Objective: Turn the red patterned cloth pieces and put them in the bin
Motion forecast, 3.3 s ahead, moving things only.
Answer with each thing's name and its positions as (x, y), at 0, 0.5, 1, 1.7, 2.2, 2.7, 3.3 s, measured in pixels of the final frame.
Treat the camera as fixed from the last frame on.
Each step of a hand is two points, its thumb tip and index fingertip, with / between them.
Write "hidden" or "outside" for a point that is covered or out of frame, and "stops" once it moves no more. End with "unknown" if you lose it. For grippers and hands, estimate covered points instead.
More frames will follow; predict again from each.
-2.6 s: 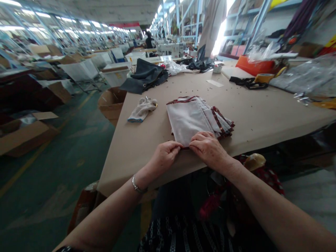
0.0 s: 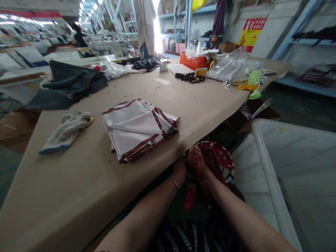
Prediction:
red patterned cloth piece: hidden (198, 166) (198, 155) (193, 157) (219, 146) (254, 131) (212, 176)

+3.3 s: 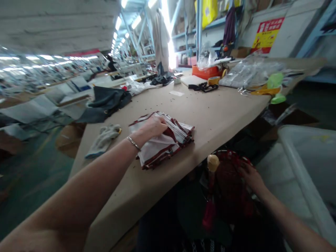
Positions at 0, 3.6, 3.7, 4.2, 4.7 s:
red patterned cloth piece: (155, 142) (214, 172) (211, 171) (209, 165) (260, 162)
left hand: (161, 128)/(164, 131) (199, 168)/(197, 172) (198, 168)/(195, 172) (199, 170)/(194, 172) (146, 165)/(146, 159)
right hand: (237, 165)/(236, 162) (214, 169)/(212, 174) (215, 169)/(213, 170) (219, 157)/(217, 152) (248, 161)/(247, 160)

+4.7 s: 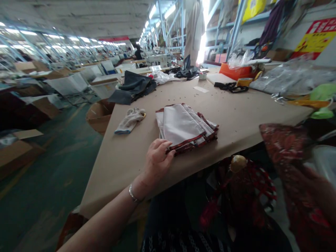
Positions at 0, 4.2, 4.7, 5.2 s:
red patterned cloth piece: (181, 127) (231, 165) (239, 165) (260, 189)
left hand: (173, 150)/(173, 144) (236, 176)/(228, 160) (236, 166)/(236, 164) (194, 122)/(188, 122)

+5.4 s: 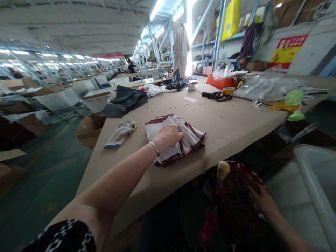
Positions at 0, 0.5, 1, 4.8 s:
red patterned cloth piece: (243, 203) (231, 210) (231, 210) hidden
red patterned cloth piece: (165, 143) (165, 144) (163, 143) (219, 179)
left hand: (182, 133)/(178, 133) (173, 134)/(174, 137) (167, 142)/(171, 144) (208, 181)/(206, 186)
right hand: (248, 184)/(249, 183) (234, 183)/(230, 180) (178, 146)/(176, 144) (224, 181)/(222, 174)

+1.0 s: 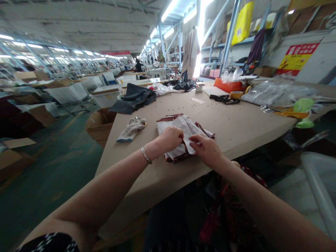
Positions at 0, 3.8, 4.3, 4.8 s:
red patterned cloth piece: (176, 140) (227, 178) (235, 191) (243, 203)
left hand: (180, 139)/(183, 141) (218, 178)/(215, 183) (182, 139)/(182, 143) (176, 157)/(179, 158)
right hand: (191, 144)/(188, 142) (232, 181)/(229, 174) unknown

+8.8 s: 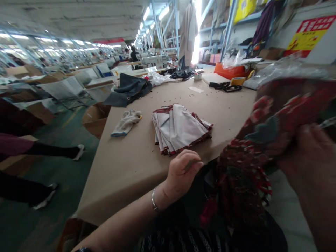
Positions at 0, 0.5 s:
red patterned cloth piece: (268, 130) (241, 194)
left hand: (202, 163)/(202, 162) (180, 152)/(183, 150)
right hand: (279, 138)/(270, 126) (248, 170)/(251, 168)

